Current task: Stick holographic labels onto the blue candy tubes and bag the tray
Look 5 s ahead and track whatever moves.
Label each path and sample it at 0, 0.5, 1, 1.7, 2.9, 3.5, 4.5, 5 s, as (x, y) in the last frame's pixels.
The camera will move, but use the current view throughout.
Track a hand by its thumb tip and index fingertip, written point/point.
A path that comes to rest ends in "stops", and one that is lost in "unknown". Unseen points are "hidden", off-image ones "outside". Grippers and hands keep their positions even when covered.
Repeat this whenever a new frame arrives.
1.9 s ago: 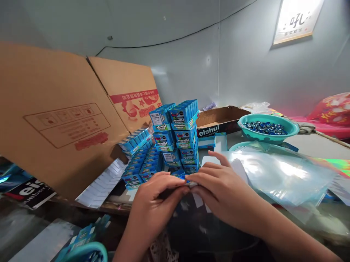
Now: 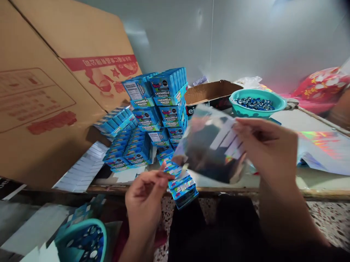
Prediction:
holographic label sheet: (211, 144) (256, 156) (263, 157) (263, 157) (263, 157) (263, 157) (263, 157) (261, 159)
small holographic label: (171, 173) (161, 179) (172, 179) (174, 176) (178, 170) (175, 159) hidden hidden
left hand: (164, 177)/(161, 187) (163, 172)/(152, 165) (154, 173)/(150, 167) (162, 172)/(150, 167) (176, 176)/(174, 171) (176, 161)/(168, 158) unknown
right hand: (238, 127)/(236, 122) (254, 130)/(264, 121) (177, 192)/(174, 180) (183, 184)/(178, 174) (176, 161)/(176, 163) (179, 153)/(181, 154) (218, 162)/(215, 159) (293, 169)/(295, 168)

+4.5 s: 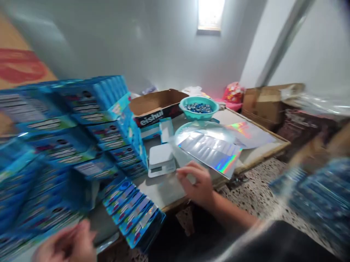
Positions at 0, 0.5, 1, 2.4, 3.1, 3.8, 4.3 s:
holographic label sheet: (211, 152) (215, 156) (218, 179) (199, 197) (204, 152) (211, 159) (211, 159)
small holographic label: hidden hidden hidden hidden (131, 202) (116, 193) (106, 205)
right hand: (179, 175)/(176, 173) (235, 157)/(235, 156) (247, 174)/(230, 180) (195, 183)/(189, 190) (207, 130)/(205, 128) (118, 184)/(120, 188) (112, 194)/(117, 198)

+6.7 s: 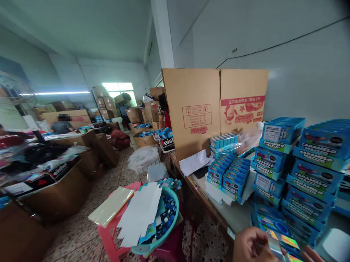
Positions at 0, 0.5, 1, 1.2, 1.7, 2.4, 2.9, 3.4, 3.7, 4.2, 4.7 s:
small holographic label: (289, 248) (292, 256) outside outside (302, 253) outside outside outside (305, 261) (307, 258) (297, 237)

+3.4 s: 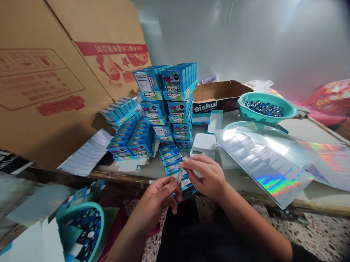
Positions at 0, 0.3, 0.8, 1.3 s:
small holographic label: (180, 175) (176, 169) (176, 168) (170, 159)
left hand: (180, 180)/(179, 189) (175, 176)/(174, 183) (172, 171)/(171, 168) (168, 162)/(171, 162)
right hand: (189, 167)/(182, 158) (188, 159)/(182, 156) (181, 162)/(183, 168) (175, 156)/(176, 161)

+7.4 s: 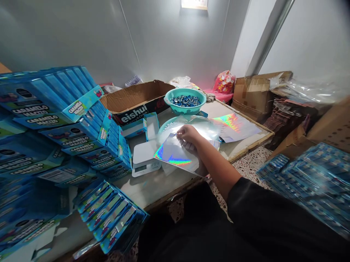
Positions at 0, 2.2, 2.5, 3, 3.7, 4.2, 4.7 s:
holographic label sheet: (182, 154) (193, 160) stops
small holographic label: hidden (101, 200) (69, 195) (68, 187) (70, 189) (81, 169) (65, 193)
right hand: (177, 136)/(177, 134) (109, 158)/(109, 177) (57, 169)/(53, 200) (63, 195)/(74, 187) (82, 183)/(84, 178) (80, 177)/(78, 171) (87, 199)/(68, 207)

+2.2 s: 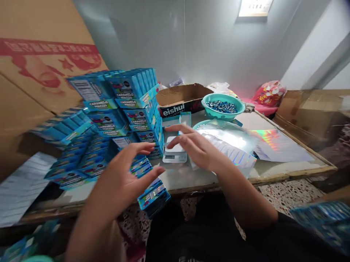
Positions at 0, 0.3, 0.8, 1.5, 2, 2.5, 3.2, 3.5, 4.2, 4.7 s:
small holographic label: (157, 167) (138, 156) (130, 152) (130, 154) (144, 141) (131, 154) (142, 155) (139, 154) (138, 156) (137, 157)
left hand: (161, 161)/(148, 147) (140, 157)/(139, 153) (126, 148)/(121, 149) (112, 155)/(112, 149) (114, 150)/(122, 157) (129, 151)/(128, 154) (141, 157)/(137, 158) (138, 151)/(137, 157) (133, 156)/(128, 154) (133, 160)/(124, 161)
right hand: (180, 136)/(167, 152) (144, 135)/(132, 155) (128, 156)/(132, 153) (138, 152)/(139, 149) (142, 147)/(141, 143) (142, 164)/(132, 164) (138, 158)/(138, 149) (144, 150)/(142, 154) (144, 152)/(143, 152) (145, 155)/(140, 154)

